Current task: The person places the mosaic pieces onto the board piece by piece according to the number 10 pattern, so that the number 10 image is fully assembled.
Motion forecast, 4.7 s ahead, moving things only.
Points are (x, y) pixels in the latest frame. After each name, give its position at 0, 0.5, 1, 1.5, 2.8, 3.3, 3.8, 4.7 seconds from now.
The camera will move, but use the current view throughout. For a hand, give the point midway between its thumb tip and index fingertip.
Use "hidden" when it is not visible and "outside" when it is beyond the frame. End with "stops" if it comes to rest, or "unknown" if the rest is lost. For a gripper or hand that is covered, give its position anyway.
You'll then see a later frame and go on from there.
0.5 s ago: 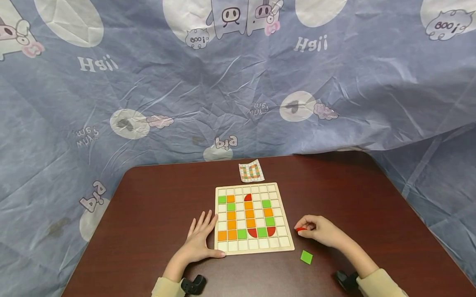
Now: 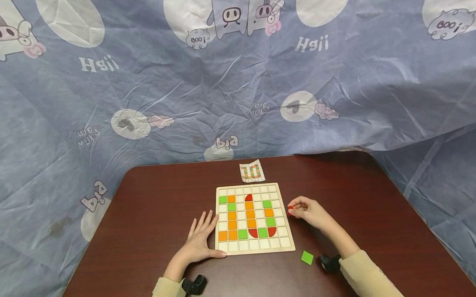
red quarter-circle mosaic piece: (292, 207) (273, 195) (265, 194) stops
green square mosaic piece: (307, 257) (307, 257) (307, 257) (307, 257) (307, 257) (307, 257) (308, 255) (297, 234)
right hand: (294, 209) (279, 193) (271, 191) (269, 194) (303, 226) (306, 253) (307, 259) (298, 235)

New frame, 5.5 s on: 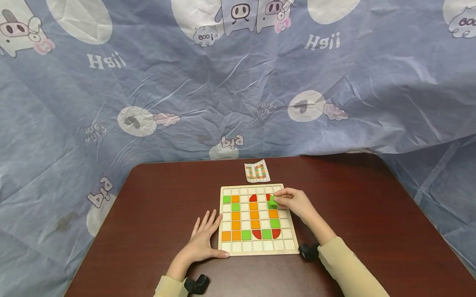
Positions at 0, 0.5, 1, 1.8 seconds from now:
green square mosaic piece: (274, 200) (262, 196) stops
right hand: (279, 198) (268, 192) (266, 195) (274, 193)

